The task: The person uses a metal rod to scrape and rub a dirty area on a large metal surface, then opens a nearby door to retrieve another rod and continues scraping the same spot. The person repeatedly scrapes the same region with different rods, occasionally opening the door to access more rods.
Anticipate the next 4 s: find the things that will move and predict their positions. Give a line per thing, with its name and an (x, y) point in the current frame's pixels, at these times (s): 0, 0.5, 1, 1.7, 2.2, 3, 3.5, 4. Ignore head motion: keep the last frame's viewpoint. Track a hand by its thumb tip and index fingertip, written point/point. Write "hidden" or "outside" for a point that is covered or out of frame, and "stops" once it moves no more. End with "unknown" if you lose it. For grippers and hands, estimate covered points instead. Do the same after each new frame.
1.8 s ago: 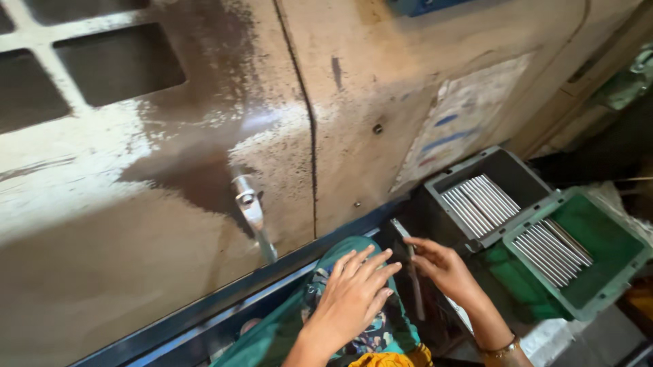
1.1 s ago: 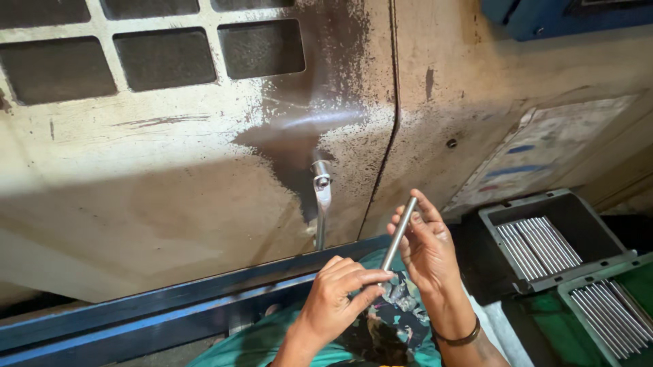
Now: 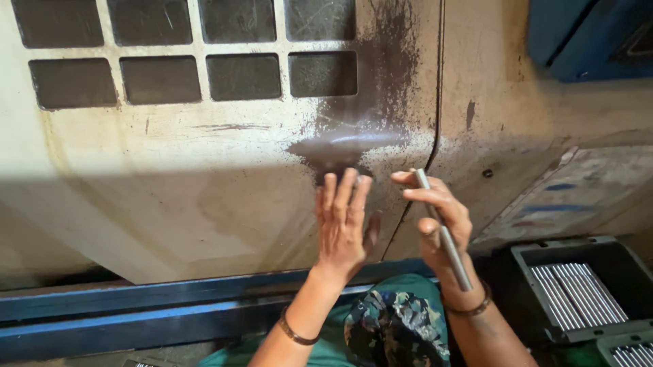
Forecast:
steel rod: (443, 229) (377, 224) (379, 223) (379, 224) stops
left hand: (362, 218)/(366, 188) (375, 219)/(350, 190) (380, 220)/(353, 191) (381, 223)/(350, 191) (382, 224)/(355, 193) (375, 222)/(353, 192) stops
right hand: (423, 231)/(407, 192) (348, 221)/(350, 203) (354, 221)/(355, 205) stops

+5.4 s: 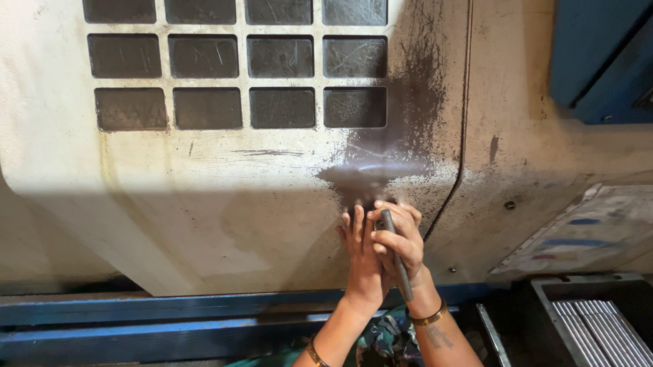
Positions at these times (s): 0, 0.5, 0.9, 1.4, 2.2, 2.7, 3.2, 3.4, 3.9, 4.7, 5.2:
steel rod: (397, 255) (397, 255) (397, 255) (397, 255) (397, 256) (397, 256) (397, 257) (396, 257) (399, 262) (397, 269) (398, 267)
left hand: (392, 249)/(370, 217) (391, 248)/(371, 216) (391, 248)/(370, 217) (394, 248)/(371, 219) (391, 249)/(369, 217) (393, 248)/(370, 217) (394, 248)/(369, 216) (397, 249)/(371, 218) (395, 252)/(374, 219) (391, 250)/(377, 223) (395, 251)/(383, 229)

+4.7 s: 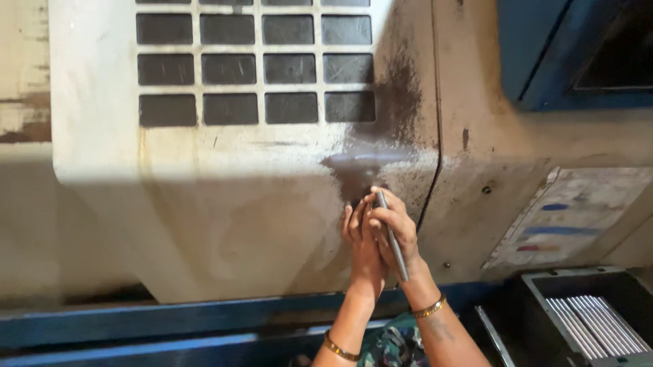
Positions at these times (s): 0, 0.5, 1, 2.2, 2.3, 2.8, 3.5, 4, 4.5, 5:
steel rod: (392, 236) (393, 234) (396, 236) (392, 235) (389, 232) (427, 184) (420, 186) stops
left hand: (387, 229)/(372, 204) (390, 230)/(378, 208) (388, 230)/(375, 213) (387, 232)/(367, 208) (382, 227)/(365, 202) (379, 204)/(383, 163) (381, 206)/(390, 168) stops
right hand: (368, 220)/(371, 213) (370, 218)/(372, 211) (370, 221)/(373, 213) (366, 221)/(369, 213) (365, 220)/(368, 211) (402, 164)/(407, 156) stops

